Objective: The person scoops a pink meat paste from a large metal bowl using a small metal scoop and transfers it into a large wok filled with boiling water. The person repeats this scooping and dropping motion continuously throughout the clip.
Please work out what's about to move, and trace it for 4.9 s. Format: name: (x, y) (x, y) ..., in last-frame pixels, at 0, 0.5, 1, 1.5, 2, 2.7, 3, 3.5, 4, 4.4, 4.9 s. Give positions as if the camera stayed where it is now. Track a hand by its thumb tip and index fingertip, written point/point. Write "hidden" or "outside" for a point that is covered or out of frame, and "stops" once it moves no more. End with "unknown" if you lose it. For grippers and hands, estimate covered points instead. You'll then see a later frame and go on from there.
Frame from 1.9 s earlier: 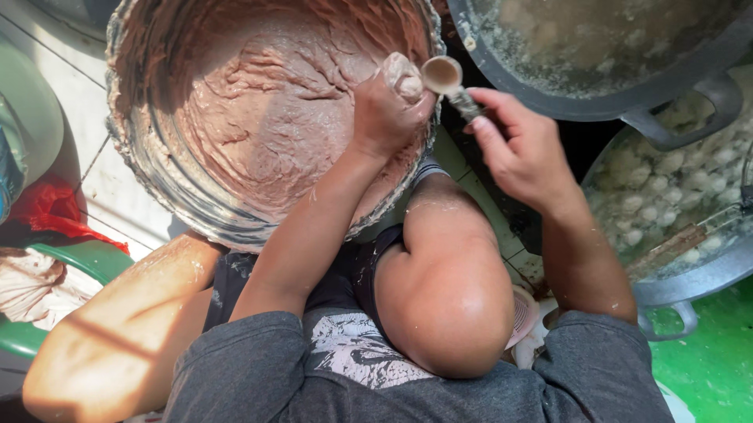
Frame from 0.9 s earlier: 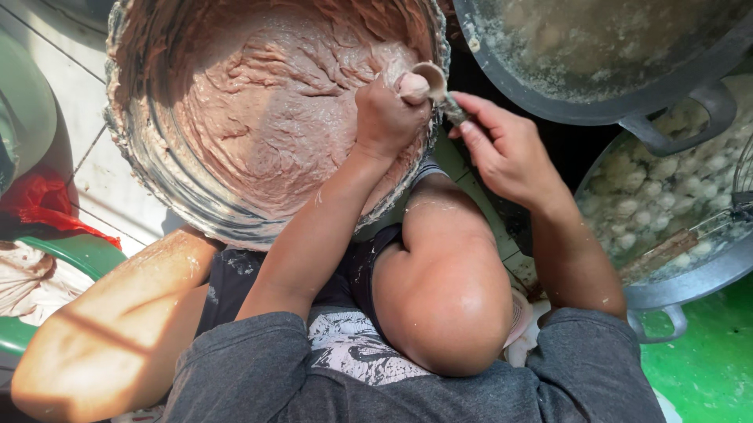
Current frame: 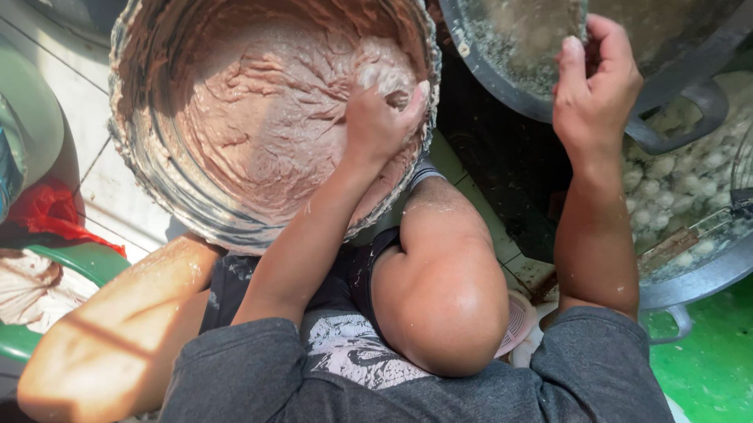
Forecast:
small metal scoop: (578, 14) (434, 109) (539, 29) (443, 107) (583, 17) (426, 92) (488, 4) (444, 63) (484, 30) (450, 70) (479, 46)
left hand: (423, 91)/(408, 87) (433, 100)/(422, 92) (421, 87)/(409, 90) (431, 99)/(419, 88) outside (423, 80)/(412, 70) (413, 77)/(392, 63) (422, 72)/(408, 73) (421, 73)/(396, 74) (426, 78)/(409, 77) (418, 82)/(392, 85)
right hand: (564, 46)/(567, 28) (455, 135)/(444, 118) (529, 70)/(530, 44) (463, 129)/(448, 104) (573, 64)/(586, 30) (447, 114)/(438, 90) (490, 36)/(492, 2) (473, 94)/(469, 71) (498, 67)/(500, 37) (476, 103)/(473, 74) (492, 86)/(490, 52)

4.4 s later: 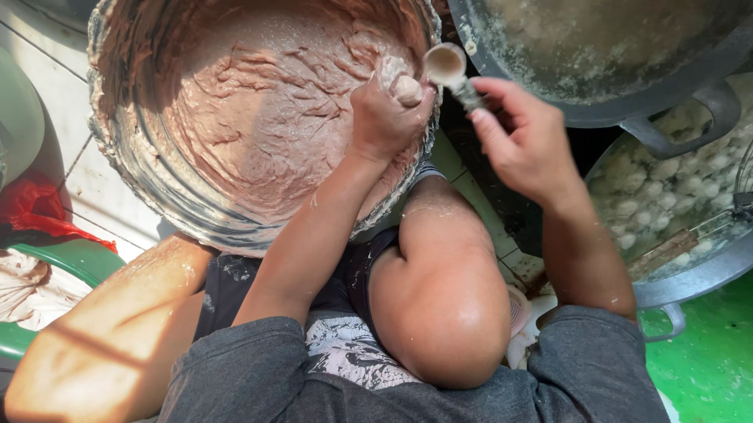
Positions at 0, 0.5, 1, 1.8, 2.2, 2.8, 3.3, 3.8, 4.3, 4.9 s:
small metal scoop: (454, 78) (484, 52) (446, 92) (515, 6) (515, 34) (487, 73) (448, 99) (570, 24) (565, 50) (437, 119)
pink meat paste: (282, 115) (285, 115) (284, 118) (296, 121) (288, 118) (287, 119) (290, 114) (317, 118) (308, 121) (289, 118)
left hand: (429, 84)/(411, 81) (420, 85)/(392, 88) (426, 90)/(408, 86) (351, 113)/(314, 108) (429, 85)/(409, 88) (420, 87)/(395, 92) (438, 95)/(423, 90) (246, 60)/(244, 67) outside/(327, 4) (434, 106)/(426, 100)
right hand: (481, 112)/(479, 82) (497, 94)/(496, 58) (474, 124)/(468, 93) (517, 27)/outside (522, 79)/(526, 63) (501, 115)/(500, 78) (477, 132)/(471, 97) (559, 75)/(580, 31) (555, 96)/(574, 58) (458, 151)/(449, 116)

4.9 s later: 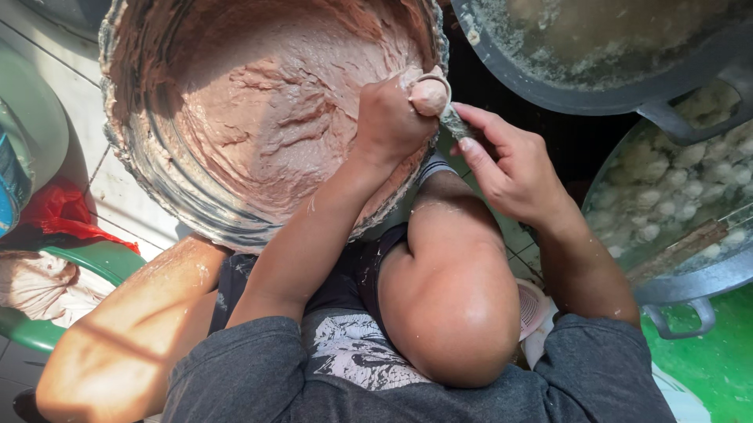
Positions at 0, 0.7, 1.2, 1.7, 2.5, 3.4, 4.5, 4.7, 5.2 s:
small metal scoop: (444, 109) (498, 78) (514, 70) (540, 62) (585, 50) (496, 70) (464, 108) (549, 52) (445, 109)
large metal bowl: (274, 108) (274, 108) (274, 108) (337, 100) (272, 100) stops
pink meat paste: (294, 115) (294, 113) (320, 124) (353, 101) (311, 125) (287, 106) stops
left hand: (440, 97)/(432, 90) (442, 90)/(420, 81) (400, 90)/(384, 72) (237, 135)/(212, 132) outside/(344, 10) (424, 91)/(400, 78) (437, 90)/(413, 86) (426, 81)/(401, 72) (443, 104)/(431, 95)
right hand: (466, 142)/(456, 106) (522, 117)/(520, 81) (514, 123)/(520, 76) (576, 94)/(578, 90) (579, 95)/(600, 58) (508, 112)/(507, 73) (488, 140)/(477, 114) (557, 90)/(568, 61) (468, 138)/(464, 106)

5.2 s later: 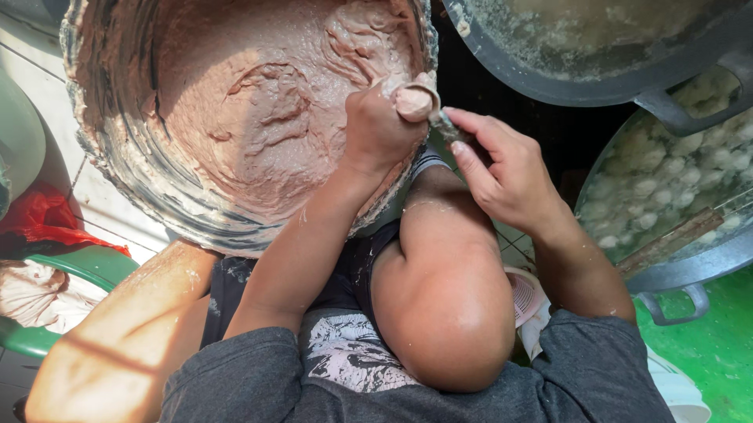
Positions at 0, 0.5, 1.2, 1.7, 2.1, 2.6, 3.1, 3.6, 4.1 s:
small metal scoop: (432, 114) (522, 56) (451, 94) outside (435, 108) (546, 36) (429, 93) (459, 36) (464, 9)
left hand: (430, 105)/(417, 97) (417, 92)/(398, 88) (417, 81)/(389, 69) (415, 77)/(397, 76) (429, 90)/(417, 88) (417, 84)/(401, 78) (422, 85)/(400, 64) (414, 66)/(396, 67) (411, 63)/(381, 65)
right hand: (456, 144)/(451, 111) (537, 92)/(547, 57) (478, 126)/(458, 100) (589, 32)/(600, 4) (465, 138)/(453, 114) (551, 76)/(557, 51) (452, 119)/(436, 95) (485, 78)/(474, 40) (482, 54)/(475, 7)

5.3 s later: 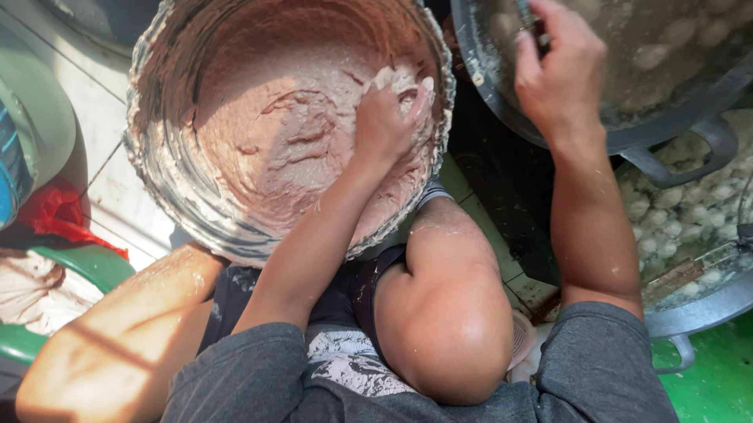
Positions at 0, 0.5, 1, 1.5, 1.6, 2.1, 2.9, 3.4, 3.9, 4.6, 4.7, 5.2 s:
small metal scoop: (526, 14) (439, 106) (540, 26) (443, 101) (482, 55) (562, 38) (497, 70) (469, 102) (493, 112) (451, 151) (459, 148) (606, 75)
left hand: (426, 90)/(415, 90) (436, 93)/(425, 86) (427, 89)/(413, 93) (428, 88)/(413, 76) (404, 54)/(370, 44) (438, 79)/(420, 91) (424, 112)/(401, 97) (439, 114)/(424, 110) (431, 121)/(409, 115) (449, 137)/(437, 128) (437, 121)/(411, 104) (420, 129)/(398, 118)
right hand: (525, 27)/(533, 1) (458, 128)/(449, 114) (534, 42)/(533, 20) (464, 126)/(454, 101) (497, 95)/(497, 56) (557, 76)/(567, 40) (504, 108)/(504, 72) (495, 132)/(492, 112) (504, 147)/(502, 126) (468, 178)/(457, 154) (479, 172)/(468, 148) (598, 113)/(613, 89)

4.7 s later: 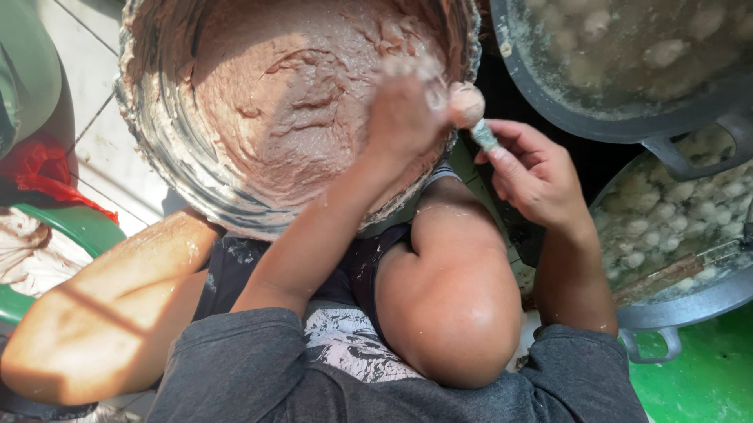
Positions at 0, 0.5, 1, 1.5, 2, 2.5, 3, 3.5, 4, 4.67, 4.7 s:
small metal scoop: (476, 122) (640, 53) (469, 118) (569, 69) (466, 114) (589, 21) (491, 101) (534, 73) (481, 103) (626, 26) (635, 24)
left hand: (454, 93)/(429, 72) (435, 101)/(412, 87) (465, 113)/(454, 107) (452, 90)/(437, 80) (460, 113)/(442, 93) (445, 91)/(411, 60) (465, 97)/(448, 89) (450, 86)/(430, 78) (468, 92)/(457, 87) (452, 85)/(438, 80) (451, 85)/(440, 77)
right hand: (496, 149)/(486, 123) (625, 95)/(645, 70) (487, 149)/(482, 122) (575, 103)/(590, 75) (483, 147)/(476, 116) (590, 68)/(609, 37) (513, 129)/(514, 110) (542, 110)/(544, 89) (497, 135)/(494, 110) (614, 78)/(621, 48) (618, 77)/(625, 46)

